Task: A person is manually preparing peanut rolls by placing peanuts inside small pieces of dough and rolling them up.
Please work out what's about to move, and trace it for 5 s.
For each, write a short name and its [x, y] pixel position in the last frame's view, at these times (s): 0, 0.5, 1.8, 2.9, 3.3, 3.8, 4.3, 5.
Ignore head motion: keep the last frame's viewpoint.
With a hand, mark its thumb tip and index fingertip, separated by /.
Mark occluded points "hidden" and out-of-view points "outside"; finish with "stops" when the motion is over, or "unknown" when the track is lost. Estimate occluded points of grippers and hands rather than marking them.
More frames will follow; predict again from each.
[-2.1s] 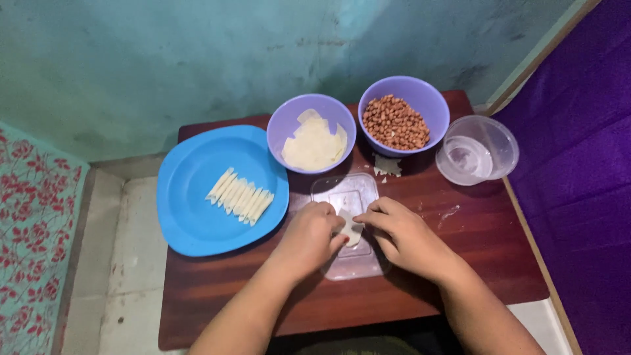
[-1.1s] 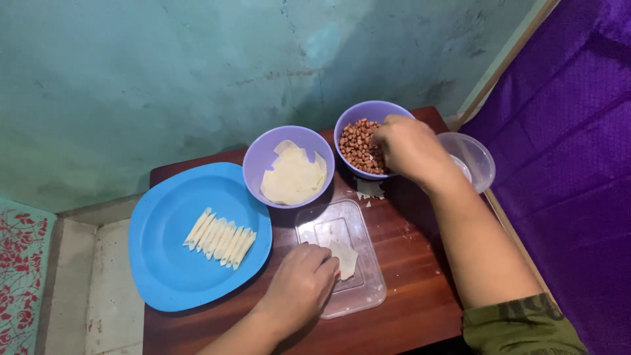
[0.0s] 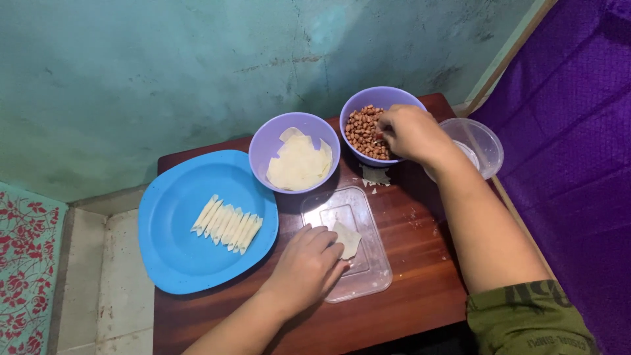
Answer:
pinch of brown peanuts: hidden [374, 138] [346, 253] hidden hidden hidden hidden hidden
right hand: [391, 135]/[384, 129] [376, 139]/[378, 136] [354, 249]/[353, 247] [351, 249]/[354, 247] [356, 246]/[355, 247] [353, 254]/[356, 250] stops

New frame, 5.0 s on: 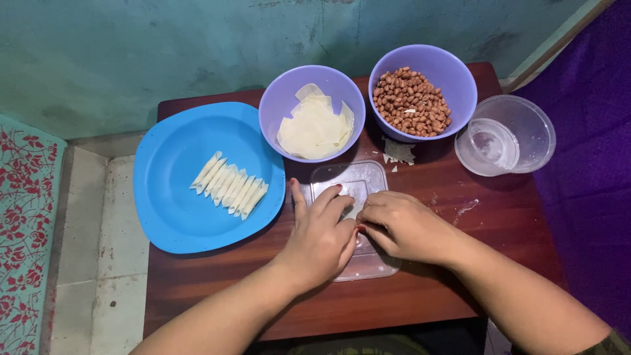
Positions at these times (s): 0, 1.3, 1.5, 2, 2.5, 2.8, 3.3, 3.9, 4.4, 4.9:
small pale dough wrapper: [353, 214] [355, 216] [355, 220] [357, 221] [355, 223] stops

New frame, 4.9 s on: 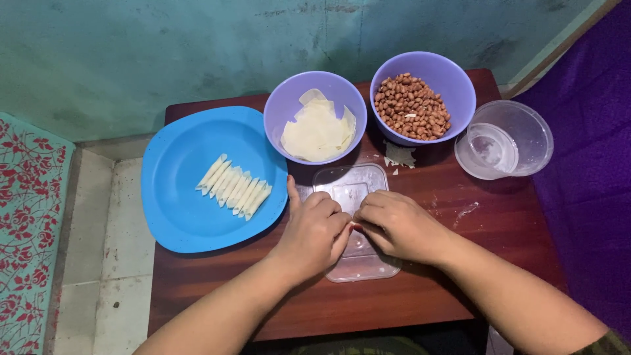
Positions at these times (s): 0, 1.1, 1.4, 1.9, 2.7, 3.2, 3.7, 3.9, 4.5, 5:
right hand: [361, 224]/[363, 224] [362, 229]/[369, 225] [363, 230]/[368, 229] [361, 230]/[364, 224] [366, 229]/[365, 226] [366, 229]/[365, 227] [363, 230]/[367, 229] [366, 231]/[366, 227] [365, 232]/[364, 229] [495, 164]/[470, 151]

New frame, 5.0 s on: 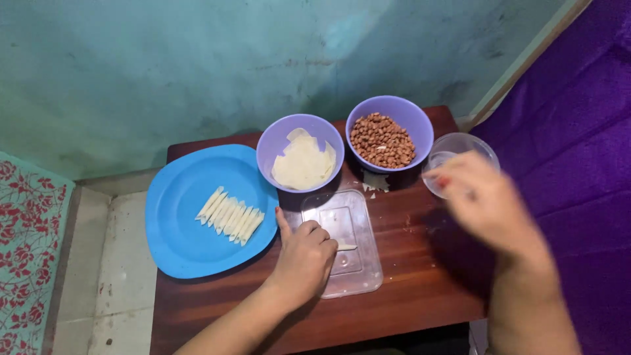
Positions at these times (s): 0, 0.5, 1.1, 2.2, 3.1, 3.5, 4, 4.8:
right hand: [453, 187]/[432, 177] [452, 161]/[457, 182] [431, 210]/[415, 191] [358, 260]/[341, 241] [360, 249]/[345, 241] [348, 257]/[350, 250] [343, 250]/[345, 246] [341, 249]/[343, 244]

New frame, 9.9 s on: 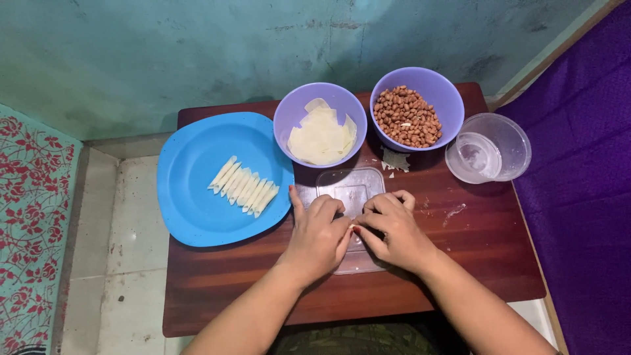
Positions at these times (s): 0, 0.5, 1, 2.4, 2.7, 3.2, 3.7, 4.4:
small pale dough wrapper: [352, 226] [358, 224] [371, 241] [370, 230] [369, 229] [363, 234] hidden hidden
left hand: [351, 225]/[347, 222] [352, 225]/[347, 221] [357, 247]/[358, 247] [358, 239]/[363, 231] [355, 239]/[360, 228] [352, 244]/[354, 238] [267, 198]/[268, 197] [258, 196]/[260, 193]
right hand: [355, 228]/[357, 225] [358, 230]/[357, 218] [368, 246]/[363, 241] [367, 243]/[366, 231] [367, 241]/[364, 230] [363, 245]/[360, 237] [360, 239]/[358, 229] [359, 236]/[356, 228]

